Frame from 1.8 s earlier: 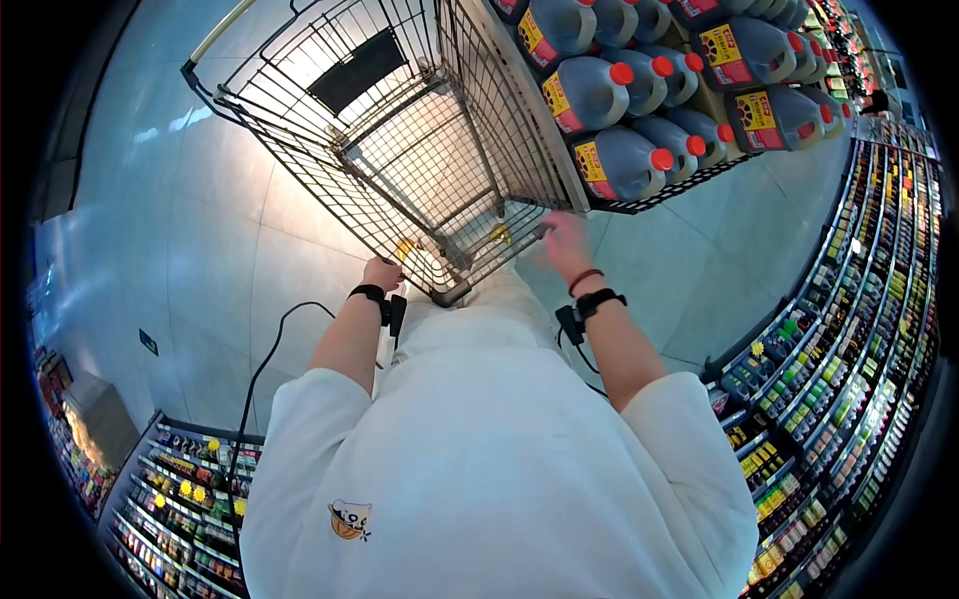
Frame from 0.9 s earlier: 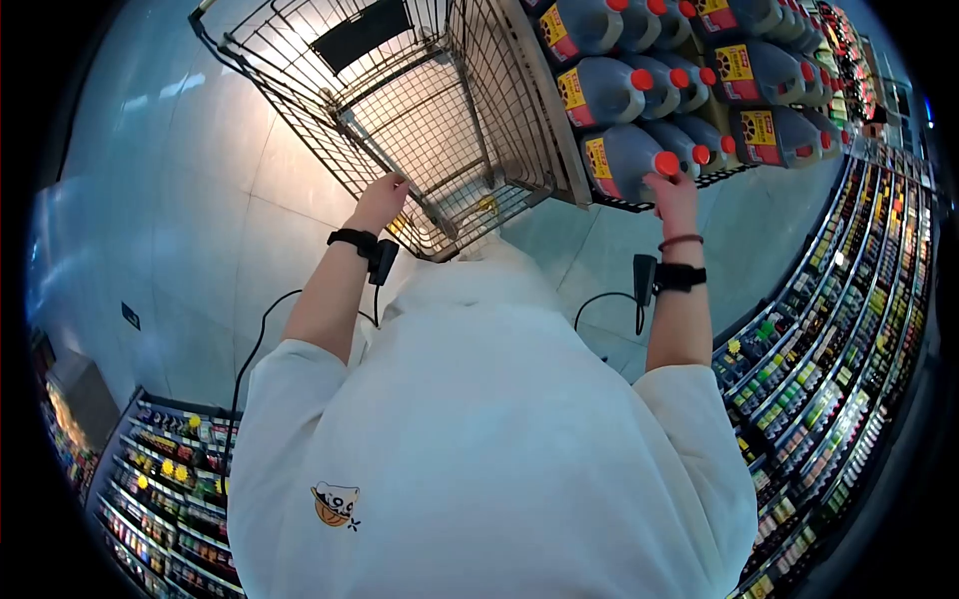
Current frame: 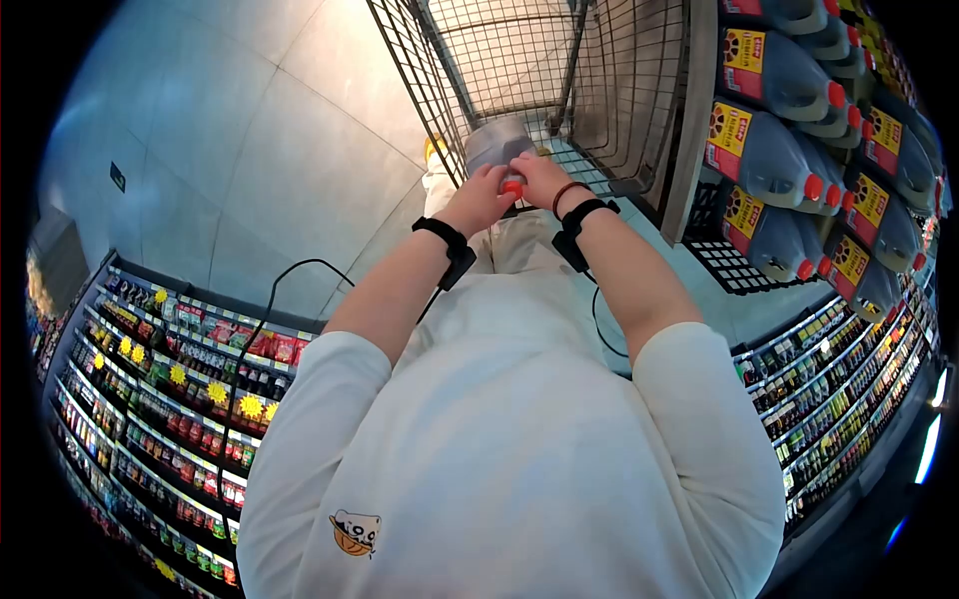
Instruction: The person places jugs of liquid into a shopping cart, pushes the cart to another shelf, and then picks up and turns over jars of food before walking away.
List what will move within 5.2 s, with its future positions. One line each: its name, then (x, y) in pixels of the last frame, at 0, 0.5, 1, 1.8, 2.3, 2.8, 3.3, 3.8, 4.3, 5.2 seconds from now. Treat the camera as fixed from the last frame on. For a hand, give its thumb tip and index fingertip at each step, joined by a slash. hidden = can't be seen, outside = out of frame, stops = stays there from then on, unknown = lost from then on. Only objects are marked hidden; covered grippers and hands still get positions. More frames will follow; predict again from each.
dark jug with red cap: (499, 153) (539, 150) (542, 148) (501, 140) (489, 153) (522, 163) stops
dark jug with red cap: (760, 154) (760, 154) (760, 154) (570, 62) (487, 118) (516, 115) (506, 122) stops
dark jug with red cap: (767, 237) (767, 237) (767, 237) (767, 237) (767, 237) (767, 237) (767, 237) (768, 240) (769, 248) (471, 76)
left hand: (515, 191)/(508, 163) (528, 153)/(523, 137) (591, 169)/(549, 145) (517, 159)/(520, 154) (519, 170)/(516, 163) (521, 117)/(507, 97) (728, 188)/(735, 165) (788, 267)/(812, 258) (796, 304)/(829, 264) (472, 83)/(469, 73)
right hand: (516, 180)/(513, 171) (587, 165)/(587, 145) (795, 196)/(801, 193) (597, 83)/(597, 58) (504, 121)/(497, 112) (543, 115)/(536, 93) (797, 273)/(818, 265) (787, 264)/(792, 264) (810, 287)/(823, 285) (491, 77)/(479, 70)

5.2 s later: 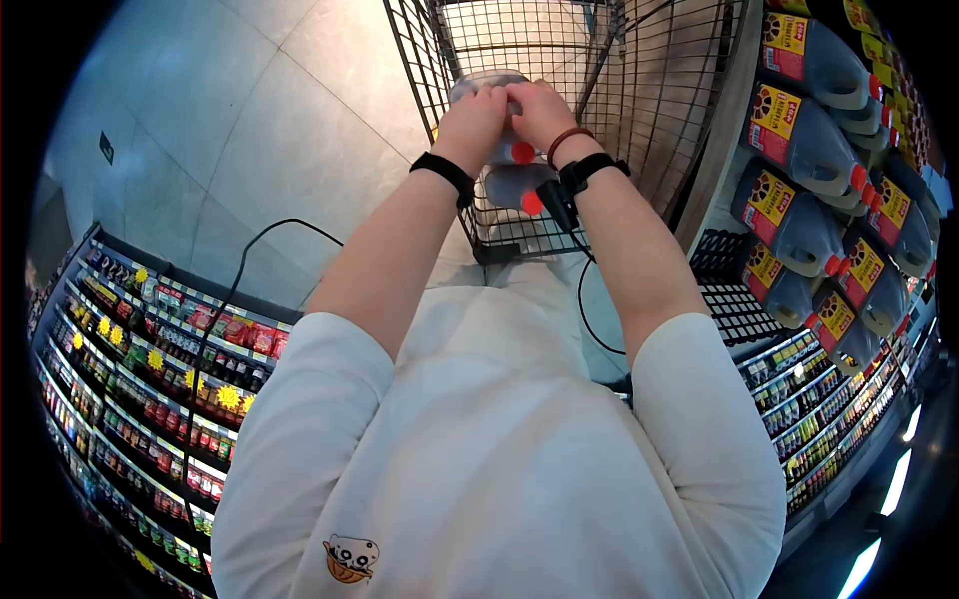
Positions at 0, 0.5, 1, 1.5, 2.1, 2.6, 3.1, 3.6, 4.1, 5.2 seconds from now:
dark jug with red cap: (489, 93) (523, 107) (503, 105) stops
dark jug with red cap: (788, 222) (788, 222) (788, 222) (789, 243) (747, 210) (480, 60) (478, 56) (509, 45) (529, 65) hidden
dark jug with red cap: (802, 142) (802, 142) (802, 142) (802, 142) (802, 142) (802, 142) (802, 142) (802, 142) (802, 142) (815, 166)
left hand: (497, 112)/(495, 101) (535, 119)/(525, 107) (706, 176)/(715, 159) (807, 276)/(830, 273) (794, 283)/(829, 243) (511, 76)/(507, 55) (510, 76)/(502, 61) (525, 45)/(513, 24) (558, 76)/(533, 60) (829, 187)/(851, 167)
right hand: (516, 107)/(505, 97) (561, 135)/(551, 106) (801, 305)/(815, 293) (805, 271)/(803, 264) (776, 250)/(793, 223) (514, 68)/(511, 48) (510, 74)/(510, 66) (656, 184)/(659, 165) (670, 244)/(670, 235) (826, 185)/(818, 172)

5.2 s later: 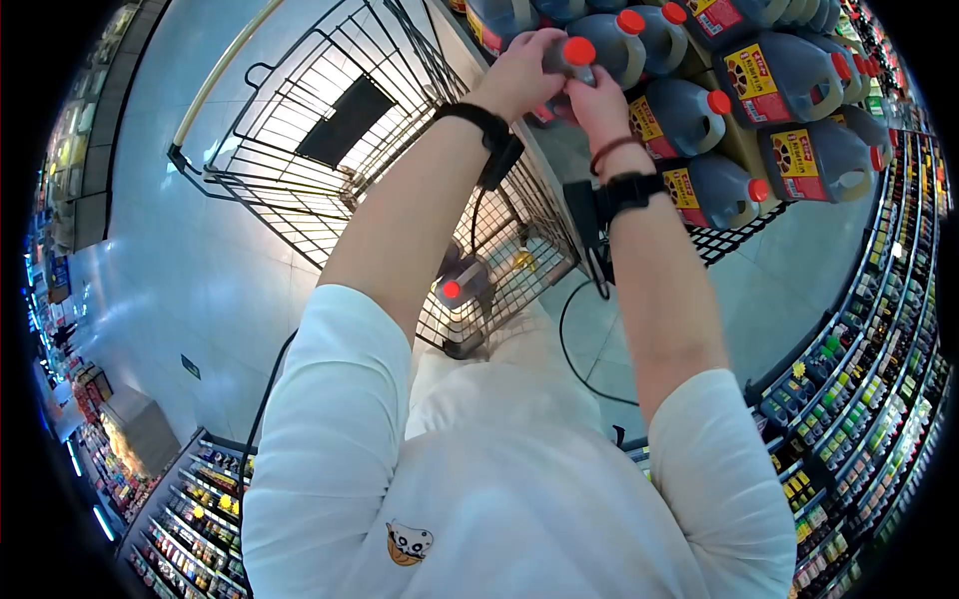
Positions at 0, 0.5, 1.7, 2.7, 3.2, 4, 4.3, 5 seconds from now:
dark jug with red cap: (559, 75) (537, 114) (353, 204) (363, 195) stops
dark jug with red cap: (608, 48) (608, 48) hidden (603, 49) (595, 74) (464, 250) (485, 254) (492, 248)
left hand: (563, 75)/(560, 35) (511, 136)/(472, 85) (342, 196)/(340, 194) (552, 69)/(548, 35) (510, 184)/(507, 159) (456, 262)/(458, 228) (468, 279)/(472, 260) (486, 261)/(487, 251)
right hand: (562, 78)/(566, 74) (530, 115)/(525, 98) (350, 192)/(356, 188) (619, 48)/(646, 40) (615, 67)/(625, 70) (463, 269)/(476, 260) (478, 290)/(486, 277) (496, 273)/(500, 262)

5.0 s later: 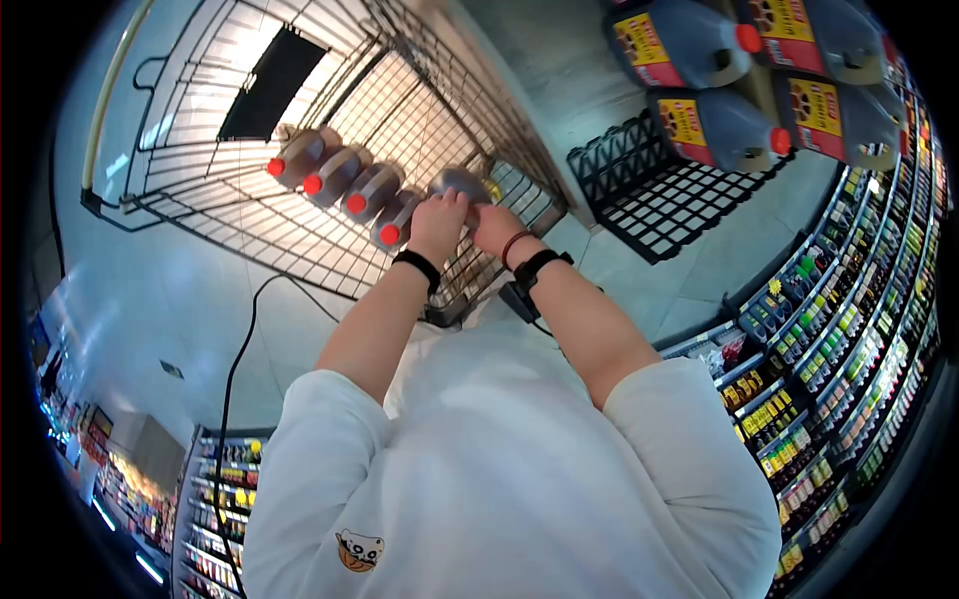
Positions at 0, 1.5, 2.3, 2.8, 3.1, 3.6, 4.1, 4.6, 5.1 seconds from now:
dark jug with red cap: hidden (569, 49) (418, 147) (411, 150) (412, 152) stops
dark jug with red cap: outside outside hidden hidden hidden outside outside (353, 53) (354, 123)
left hand: (458, 215)/(457, 204) (579, 33)/outside (388, 172)/(390, 143) (400, 181)/(394, 165) (402, 180)/(398, 159) (405, 157)/(396, 131) (423, 98)/(399, 68) (296, 88)/(253, 58) (327, 139)/(318, 122)
right hand: (470, 227)/(473, 213) (581, 60)/(596, 51) (404, 183)/(410, 164) (408, 197)/(411, 171) (419, 188)/(420, 167) outside outside (321, 79)/(330, 62) (347, 145)/(348, 136)

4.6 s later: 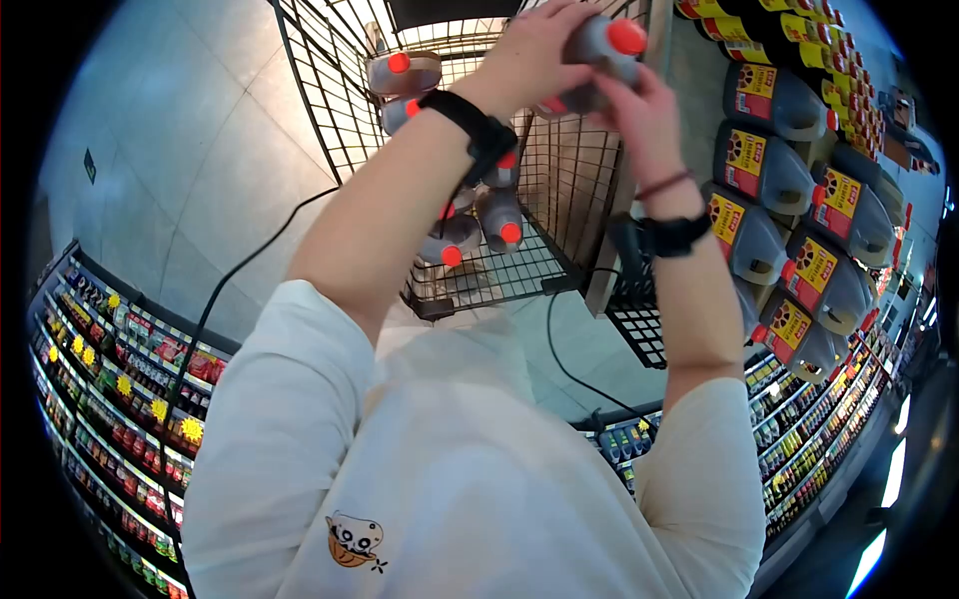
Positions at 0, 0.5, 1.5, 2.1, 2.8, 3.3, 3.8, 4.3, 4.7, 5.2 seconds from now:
metal wire shopping cart: (465, 135) (465, 135) (489, 89) (509, 116) (484, 60) (484, 60) (484, 60) (484, 60) (484, 60) (513, 69)
dark jug with red cap: (590, 63) (477, 87) stops
left hand: (594, 62)/(596, 1) (468, 84)/(478, 65) (386, 298)/(393, 276) (455, 382)/(452, 359) (407, 347)/(401, 335) (394, 356)/(392, 337) (310, 313)/(308, 294) (170, 247)/(172, 236) (109, 71)/(110, 66) unknown
right hand: (597, 72)/(601, 63) (473, 104)/(475, 96) (509, 426)/(506, 426) (452, 454)/(450, 450) (494, 455)/(491, 450) (481, 448)/(476, 444) (492, 406)/(488, 405) (426, 319)/(434, 312) (323, 120)/(343, 103) outside

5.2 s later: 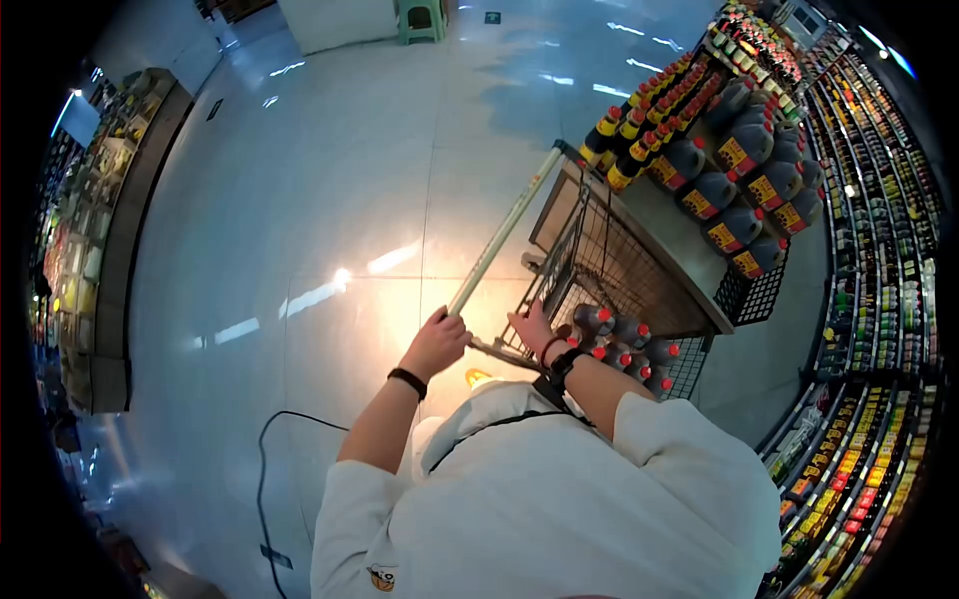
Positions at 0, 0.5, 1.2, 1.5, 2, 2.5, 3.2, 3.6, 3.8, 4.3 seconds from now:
metal wire shopping cart: (592, 292) (586, 285) (505, 216) (475, 193) (426, 166) (414, 154) (466, 111) (511, 94) (531, 88) (563, 91)
left hand: (463, 338)/(462, 339) (394, 304)/(401, 301) (308, 192)/(313, 183) (310, 138)/(312, 132) (297, 98)/(294, 102) (301, 89)/(301, 92) (378, 36)/(371, 39) (435, 3)/(431, 3) outside outside
right hand: (508, 310)/(525, 302) (471, 290)/(499, 279) (362, 186)/(388, 186) (347, 162)/(371, 152) (391, 212)/(400, 222) (417, 184)/(435, 189) (494, 108)/(501, 111) (515, 83)/(521, 88) (520, 74)/(526, 78) (537, 58)/(544, 66)

